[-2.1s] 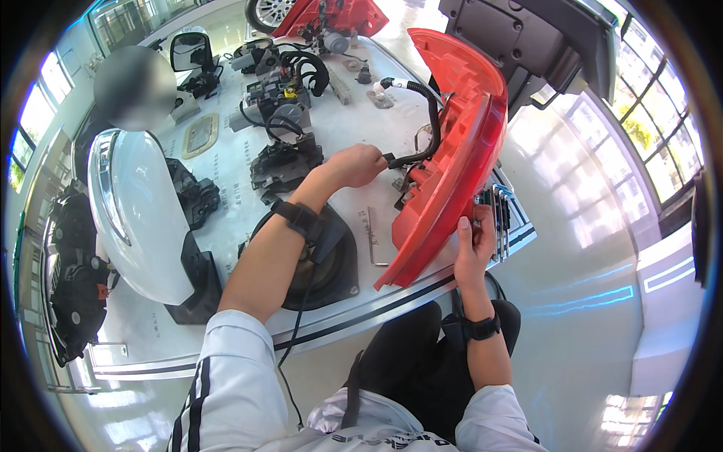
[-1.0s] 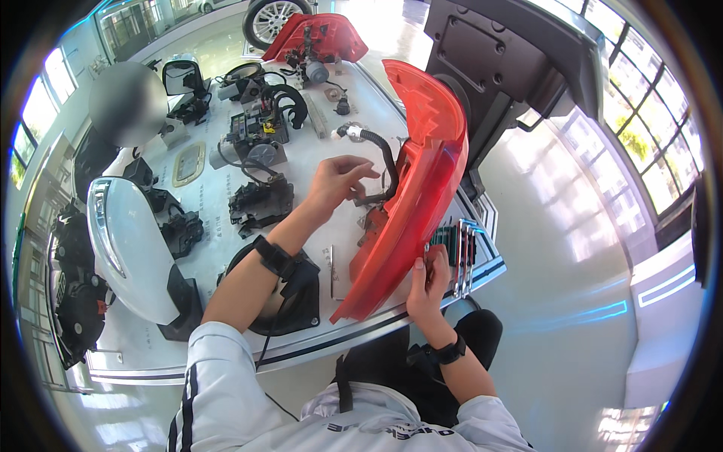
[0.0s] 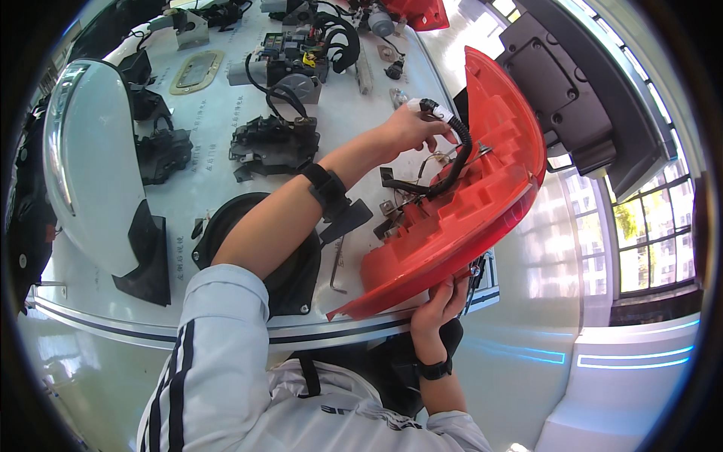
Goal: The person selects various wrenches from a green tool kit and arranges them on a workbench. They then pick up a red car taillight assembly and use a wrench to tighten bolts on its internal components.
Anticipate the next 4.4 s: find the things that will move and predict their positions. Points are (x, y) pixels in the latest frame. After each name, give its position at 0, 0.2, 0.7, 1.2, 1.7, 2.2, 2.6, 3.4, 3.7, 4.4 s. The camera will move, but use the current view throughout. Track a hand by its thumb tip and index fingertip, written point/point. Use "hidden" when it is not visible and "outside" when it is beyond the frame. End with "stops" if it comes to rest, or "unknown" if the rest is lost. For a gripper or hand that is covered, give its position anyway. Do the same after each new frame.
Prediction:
red car taillight assembly: (474, 203) (477, 201) (473, 201) (476, 206) (482, 204) stops
silver ring-end wrench: hidden (476, 271) (480, 276) (474, 273) (494, 282) stops
left hand: (446, 127)/(450, 129) (435, 135)/(438, 136) (432, 138)/(428, 139) (440, 124)/(438, 126) (467, 132)/(464, 133) (459, 139)/(459, 138) (465, 143)/(461, 143) (463, 142)/(462, 143) (460, 140)/(463, 144) (465, 140)/(457, 149)
right hand: (449, 278)/(457, 256) (451, 279)/(458, 258) (457, 281)/(457, 262) (451, 278)/(456, 259) (453, 289)/(465, 273) (463, 290)/(465, 270) (454, 291)/(468, 275) (453, 291)/(468, 276) (459, 292)/(468, 275) (450, 292)/(466, 277)

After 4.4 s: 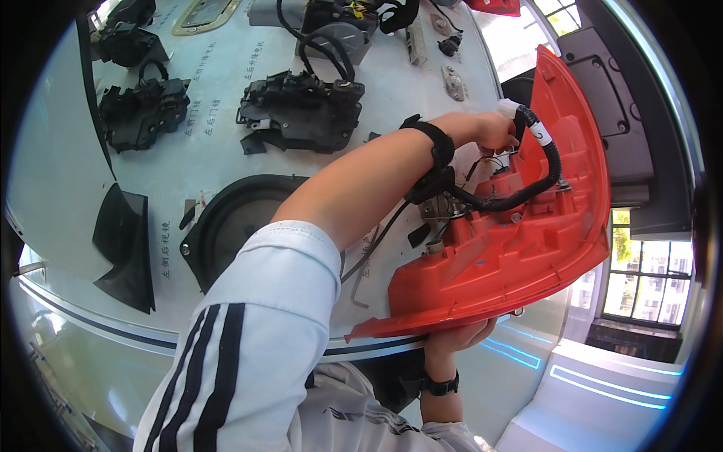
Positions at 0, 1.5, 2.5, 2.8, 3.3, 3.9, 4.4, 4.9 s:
right hand: (469, 309)/(488, 295) (469, 308)/(489, 296) (474, 313)/(479, 292) (474, 313)/(479, 291) (475, 310)/(476, 287) (471, 314)/(465, 297) (452, 325)/(473, 302) (460, 319)/(468, 299)

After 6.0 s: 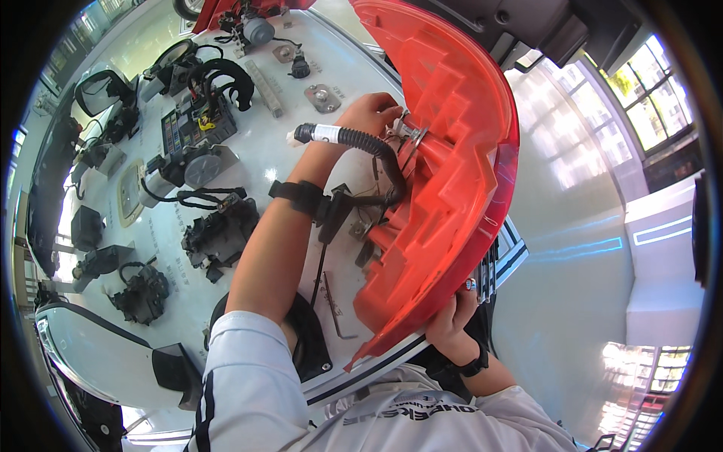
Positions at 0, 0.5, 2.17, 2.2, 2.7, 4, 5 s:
red car taillight assembly: (450, 183) (449, 183) (445, 186) (445, 186) (449, 185) (455, 183) (430, 204)
left hand: (399, 110)/(397, 116) (401, 107)/(399, 114) (402, 107)/(398, 110) (403, 107)/(400, 110) (402, 109)/(402, 111) (401, 120)/(405, 105) (345, 156)/(341, 163)
right hand: (453, 289)/(442, 272) (452, 285)/(445, 268) (452, 285)/(445, 272) (452, 284)/(446, 272) (452, 283)/(448, 267) (454, 282)/(449, 270) (428, 281)/(437, 253)

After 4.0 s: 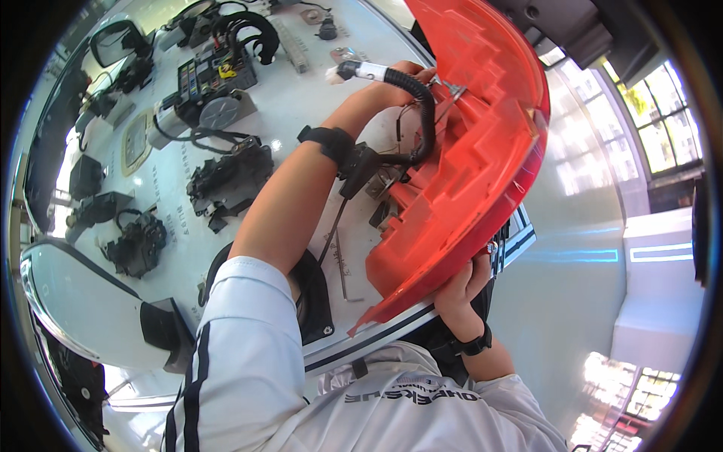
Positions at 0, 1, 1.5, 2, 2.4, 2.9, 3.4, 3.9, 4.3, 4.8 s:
red car taillight assembly: (474, 153) (451, 163) (448, 170) (449, 168) (452, 168) (449, 167) (449, 170) (448, 170) (450, 173) (436, 166)
left hand: (422, 90)/(427, 77) (367, 114)/(360, 122) (386, 158)/(383, 167) (384, 162)/(387, 168) (386, 154)/(388, 168) (388, 163)/(387, 174) (388, 157)/(391, 170) (386, 158)/(391, 175) (388, 162)/(390, 175) (361, 170)/(368, 167)
right hand: (466, 252)/(461, 239) (444, 246)/(453, 219) (453, 246)/(457, 216) (457, 242)/(458, 208) (457, 245)/(457, 213) (456, 245)/(459, 218) (454, 245)/(456, 219) (454, 246)/(456, 226) (454, 248)/(456, 222) (422, 243)/(436, 223)

